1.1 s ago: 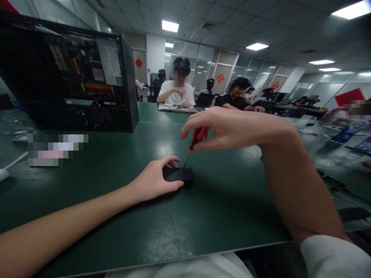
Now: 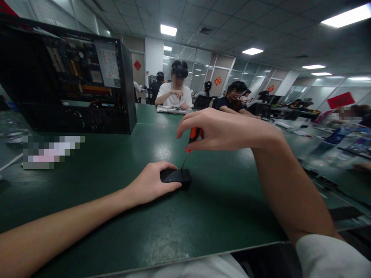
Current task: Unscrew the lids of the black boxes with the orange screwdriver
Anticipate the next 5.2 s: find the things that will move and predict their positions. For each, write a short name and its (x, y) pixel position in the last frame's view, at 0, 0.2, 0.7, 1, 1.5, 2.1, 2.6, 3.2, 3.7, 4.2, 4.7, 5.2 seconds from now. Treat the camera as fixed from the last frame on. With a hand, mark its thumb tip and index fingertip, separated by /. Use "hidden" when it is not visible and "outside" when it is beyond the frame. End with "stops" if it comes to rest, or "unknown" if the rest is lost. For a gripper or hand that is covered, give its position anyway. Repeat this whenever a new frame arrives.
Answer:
orange and black screwdriver: (190, 145) (190, 146) (182, 155) (181, 154) (181, 155) (182, 156) (182, 156) (181, 154) (182, 157) (184, 166) (185, 169) (213, 166)
left hand: (181, 184)/(179, 172) (181, 184)/(179, 172) (181, 185)/(179, 174) (181, 185)/(179, 175) (181, 185)/(179, 175) (181, 185)/(180, 174) (180, 185)/(179, 176) (179, 185)/(178, 177) (179, 185)/(179, 176) (180, 186)/(178, 178) (181, 186)/(180, 174) (178, 191)/(181, 177)
right hand: (191, 146)/(179, 142) (190, 141)/(182, 142) (181, 150)/(174, 153) (182, 151)/(171, 157) (183, 155)/(171, 162) (182, 147)/(175, 156) (187, 152)/(172, 165) (174, 166)/(155, 152) (178, 170)/(164, 148) (185, 175)/(179, 170) (192, 174)/(174, 173) unknown

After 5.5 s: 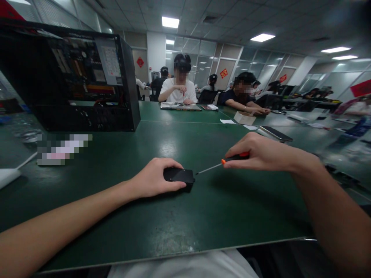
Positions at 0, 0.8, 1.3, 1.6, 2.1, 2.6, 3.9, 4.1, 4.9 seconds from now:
orange and black screwdriver: (227, 161) (221, 165) (221, 164) (222, 163) (206, 170) (203, 166) (208, 160) (206, 161) (209, 160)
left hand: (185, 186)/(184, 174) (185, 186)/(183, 173) (185, 186)/(183, 173) (185, 186)/(183, 173) (186, 185)/(184, 172) (175, 185)/(178, 170) (178, 181)/(178, 167) (178, 181)/(178, 167) (179, 184)/(180, 169)
right hand: (224, 167)/(223, 166) (220, 171)/(218, 170) (220, 171)/(218, 170) (220, 171)/(219, 170) (203, 174)/(213, 176) (199, 172)/(205, 172) (206, 166)/(206, 164) (205, 167)/(204, 165) (208, 166)/(206, 163)

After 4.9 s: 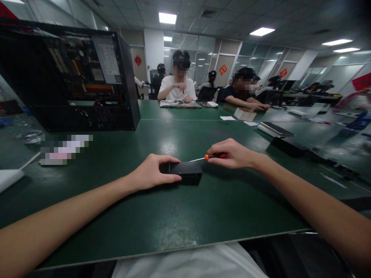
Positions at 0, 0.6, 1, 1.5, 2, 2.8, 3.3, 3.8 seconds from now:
orange and black screwdriver: (211, 156) (212, 157) (212, 157) (208, 159) (200, 162) (205, 159) stops
black box lid: (184, 168) (185, 169) (186, 169) (186, 169) (185, 169) (185, 170) (183, 161) (170, 158)
left hand: (181, 180)/(182, 166) (182, 182)/(183, 167) (182, 182)/(183, 167) (183, 182)/(183, 168) (182, 182)/(183, 167) (183, 178)/(184, 165) (180, 160)/(180, 166) (169, 153)/(167, 147)
right hand: (210, 162)/(208, 159) (210, 163)/(208, 160) (210, 162)/(209, 160) (207, 165)/(205, 163) (204, 168)/(192, 162) (206, 162)/(204, 160) unknown

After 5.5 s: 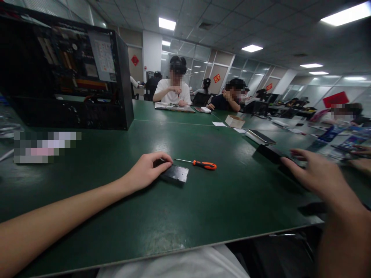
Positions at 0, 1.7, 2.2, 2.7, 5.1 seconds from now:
black box with circuit board: (292, 170) (300, 172) stops
black box lid: (175, 173) (299, 163) (299, 164) (300, 166) hidden
left hand: (172, 164)/(173, 164) (173, 167)/(175, 168) (172, 170)/(176, 172) (172, 172)/(176, 174) (175, 174)/(177, 178)
right hand: (272, 155)/(272, 152) (302, 168)/(304, 170) (296, 166)/(298, 167) (298, 168)/(299, 168) unknown

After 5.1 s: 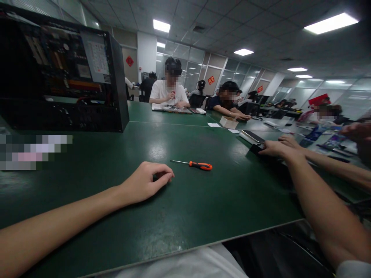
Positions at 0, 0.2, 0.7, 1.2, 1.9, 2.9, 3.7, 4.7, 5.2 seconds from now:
orange and black screwdriver: (194, 164) (194, 164) (194, 164) (194, 164) (194, 164) (199, 149) (202, 150) (204, 150) (198, 147)
black box with closed lid: hidden (253, 146) (171, 174) (177, 175) (176, 174) (172, 177) stops
left hand: (172, 176)/(173, 180) (171, 172)/(173, 175) (171, 175)/(173, 163) (171, 176)/(173, 167) (170, 178)/(171, 167) (173, 180)/(172, 170) (173, 179)/(176, 169) stops

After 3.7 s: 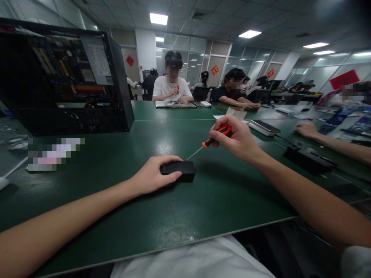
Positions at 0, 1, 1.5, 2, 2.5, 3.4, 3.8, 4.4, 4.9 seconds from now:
orange and black screwdriver: (209, 142) (210, 143) (202, 140) (188, 135) (187, 136) (182, 144) (184, 145) (183, 147) hidden
right hand: (209, 134)/(216, 131) (211, 132)/(216, 131) (204, 134)/(198, 126) (189, 137)/(178, 134) (185, 137)/(170, 120) (187, 146)/(171, 141) (186, 145)/(172, 146) (186, 147)/(172, 148) unknown

